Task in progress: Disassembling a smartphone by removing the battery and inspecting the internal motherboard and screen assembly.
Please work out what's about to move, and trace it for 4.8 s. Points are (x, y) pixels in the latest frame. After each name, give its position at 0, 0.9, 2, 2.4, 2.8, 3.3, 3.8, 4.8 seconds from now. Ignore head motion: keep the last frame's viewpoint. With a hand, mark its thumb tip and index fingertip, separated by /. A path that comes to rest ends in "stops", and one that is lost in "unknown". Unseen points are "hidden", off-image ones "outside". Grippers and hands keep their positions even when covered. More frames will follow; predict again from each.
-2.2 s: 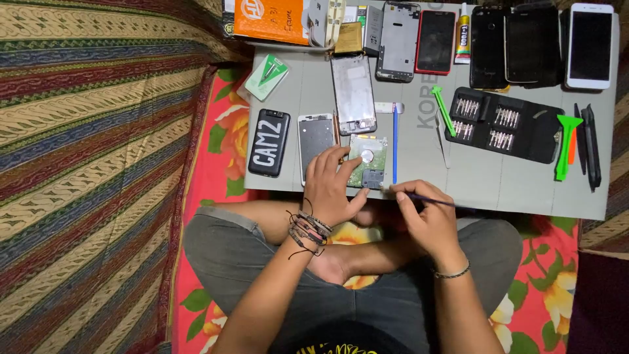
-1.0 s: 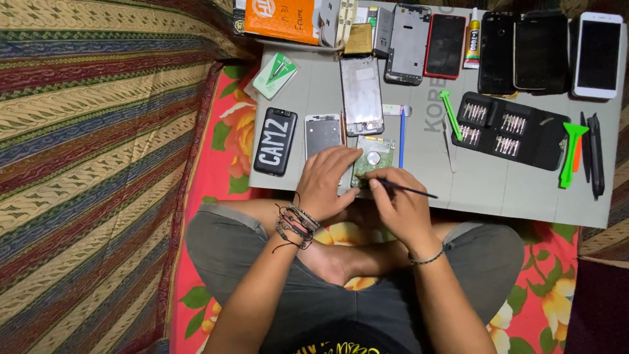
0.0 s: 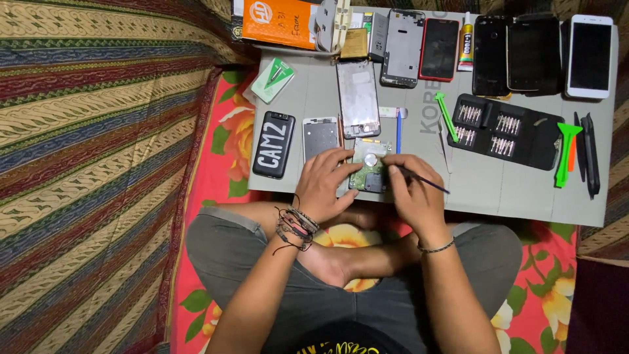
laptop hard drive with green circuit board: (370, 165) (369, 166) (358, 161) (350, 174) (352, 179) (358, 178) (359, 185) (370, 202)
thin dark-handled paintbrush: (415, 175) (431, 193) (454, 229) (418, 249) (419, 259) (406, 271) (446, 256) (452, 244)
left hand: (355, 192)/(361, 165) (355, 191)/(361, 163) (343, 178)/(337, 173) (328, 189)/(323, 184) (332, 198)/(327, 189) (340, 205)/(337, 182) (341, 211)/(333, 188) (354, 221)/(346, 186)
right hand: (394, 169)/(386, 165) (400, 183)/(392, 177) (427, 204)/(422, 200) (375, 214)/(370, 207) (381, 226)/(375, 217) (367, 249)/(361, 236) (397, 243)/(391, 234) (411, 201)/(401, 200)

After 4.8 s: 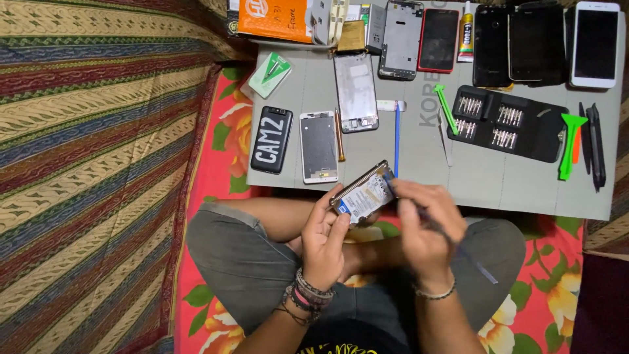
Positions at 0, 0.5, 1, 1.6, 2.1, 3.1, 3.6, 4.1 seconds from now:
laptop hard drive with green circuit board: (365, 194) (361, 201) (369, 208) (363, 203) (341, 192) (348, 211) (361, 215) (363, 204)
thin dark-handled paintbrush: (444, 234) (456, 218) (465, 221) (468, 224) (454, 237) (444, 233) (426, 235) (427, 237)
left hand: (349, 213)/(341, 178) (336, 213)/(332, 184) (344, 219)/(341, 183) (339, 215)/(336, 180) (316, 208)/(312, 177) (329, 217)/(325, 207) (331, 207)/(333, 184) (339, 217)/(342, 198)
right hand: (404, 192)/(394, 191) (417, 186)/(407, 184) (427, 190)/(419, 186) (423, 197)/(416, 197) (408, 208)/(401, 205) (421, 213)/(409, 195) (397, 224)/(403, 193) (398, 226)/(407, 196)

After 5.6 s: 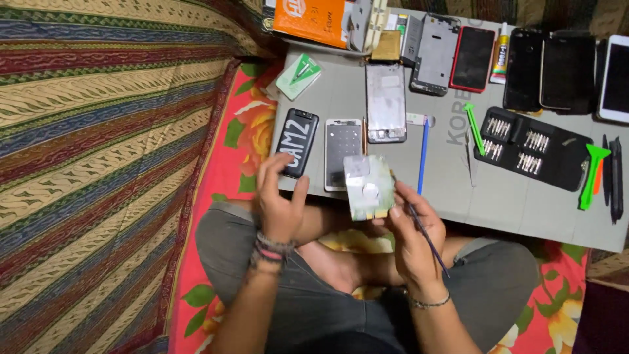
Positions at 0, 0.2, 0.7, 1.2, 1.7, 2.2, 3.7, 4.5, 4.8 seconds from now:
laptop hard drive with green circuit board: (370, 187) (358, 135) (337, 89) stops
thin dark-handled paintbrush: (421, 226) (402, 175) (373, 120) (359, 130) (373, 156) (386, 172) stops
green and white plastic card: (299, 76) (299, 76) (299, 76) (299, 76) (299, 76) (296, 80) (314, 93) (302, 76) (302, 76)
left hand: (306, 175)/(294, 156) (307, 167)/(277, 132) (299, 169)/(278, 139) (298, 168)/(279, 141) (277, 141)/(267, 122) (290, 93)/(280, 86) (303, 111)/(301, 112) (291, 106)/(275, 84) (307, 157)/(284, 131)
right hand: (390, 209)/(397, 187) (378, 157)/(387, 139) (350, 107)/(355, 98) (342, 119)/(347, 103) (356, 127)/(356, 119) (377, 148)/(371, 145) (374, 152)/(381, 138) (374, 151)/(375, 141) (373, 152)/(372, 144)

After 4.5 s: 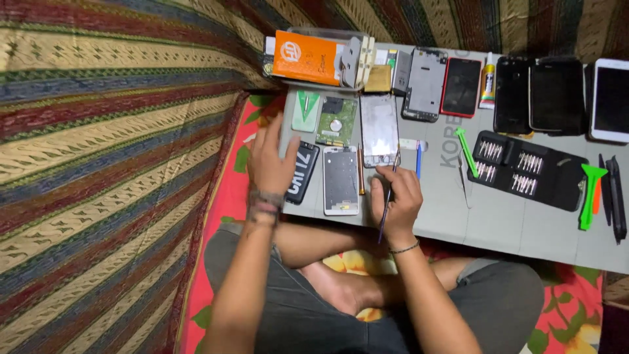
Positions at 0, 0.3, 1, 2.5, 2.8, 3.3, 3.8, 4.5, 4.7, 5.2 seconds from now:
thin dark-handled paintbrush: (388, 195) (388, 196) (381, 218) (394, 280) (398, 282) (400, 283) (433, 307) (399, 296) (396, 294) (376, 286)
black phone labelled CAM2: (301, 173) (298, 171) (310, 192) (365, 242) (364, 241) (365, 243) (384, 245) (374, 241) (365, 241) (356, 239)
left hand: (296, 137)/(281, 117) (312, 184)/(290, 160) (325, 207)/(299, 188) (353, 253)/(355, 211) (361, 255)/(353, 209) (361, 259)/(354, 213) (382, 267)/(377, 235) (377, 273)/(364, 214) (365, 269)/(356, 214) (358, 262)/(344, 208)
right hand: (375, 178)/(375, 168) (374, 179)/(373, 171) (369, 188)/(366, 179) (356, 285)/(384, 232) (365, 287)/(377, 231) (368, 290)/(376, 235) (398, 273)/(383, 247) (376, 286)/(376, 238) (372, 290)/(372, 239) (372, 290)/(363, 233)

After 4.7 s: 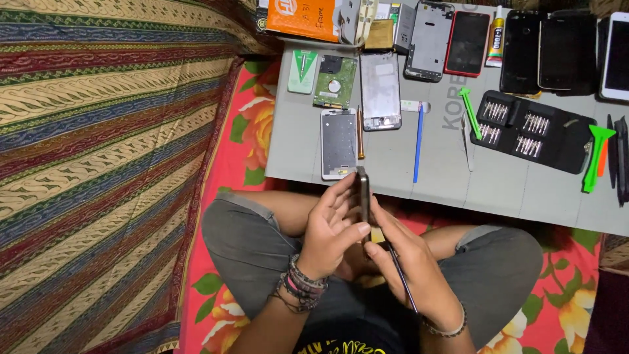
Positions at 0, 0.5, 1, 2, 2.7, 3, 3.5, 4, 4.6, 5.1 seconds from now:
thin dark-handled paintbrush: (393, 254) (373, 246) (383, 241) (384, 243) (397, 230) (403, 221) (402, 224) (416, 234) (405, 243) (378, 255)
black phone labelled CAM2: (364, 205) (354, 203) (351, 204) (343, 199) (352, 206) (366, 212) (366, 215) (370, 218) (355, 211) (344, 203)
left hand: (363, 231)/(355, 177) (356, 225)/(343, 171) (350, 219)/(334, 170) (341, 208)/(321, 160) (359, 219)/(330, 163) (372, 236)/(356, 175) (370, 238)/(365, 180) (376, 243)/(371, 190) (357, 224)/(335, 169) (343, 214)/(319, 168)
right hand: (370, 250)/(370, 200) (370, 252)/(361, 194) (367, 243)/(364, 194) (367, 241)/(360, 199) (365, 221)/(369, 184) (376, 215)/(380, 173) (383, 217)/(375, 177) (387, 225)/(381, 188) (374, 240)/(378, 199) (369, 247)/(362, 208)

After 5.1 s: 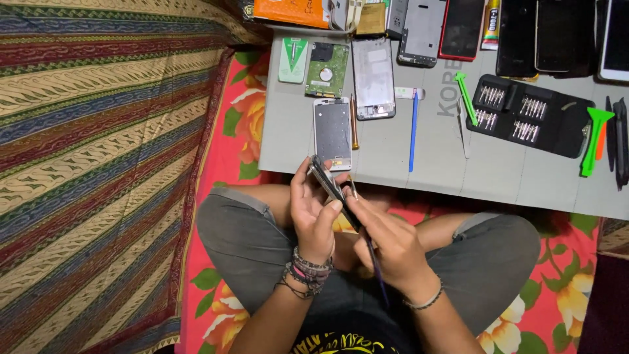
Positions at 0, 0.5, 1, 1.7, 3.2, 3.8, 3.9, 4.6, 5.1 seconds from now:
thin dark-handled paintbrush: (371, 246) (380, 229) (388, 231) (407, 212) (409, 226) (418, 238) (419, 238) (420, 228) (420, 233)
black phone labelled CAM2: (336, 195) (325, 185) (351, 184) (353, 197) (360, 213) (360, 220) (362, 222) (362, 220) (353, 208)
left hand: (336, 205)/(310, 160) (312, 185)/(296, 156) (339, 186)/(331, 159) (377, 241)/(347, 171) (334, 209)/(374, 211) (340, 224)/(371, 203) (341, 222)/(371, 202) (338, 216)/(368, 203) (329, 205)/(355, 186)
right hand: (362, 238)/(353, 199) (351, 220)/(361, 189) (364, 205)/(370, 195) (370, 194)/(376, 164) (367, 202)/(387, 179) (377, 211)/(394, 196) (380, 210)/(398, 196) (377, 202)/(389, 193) (388, 208)/(398, 193)

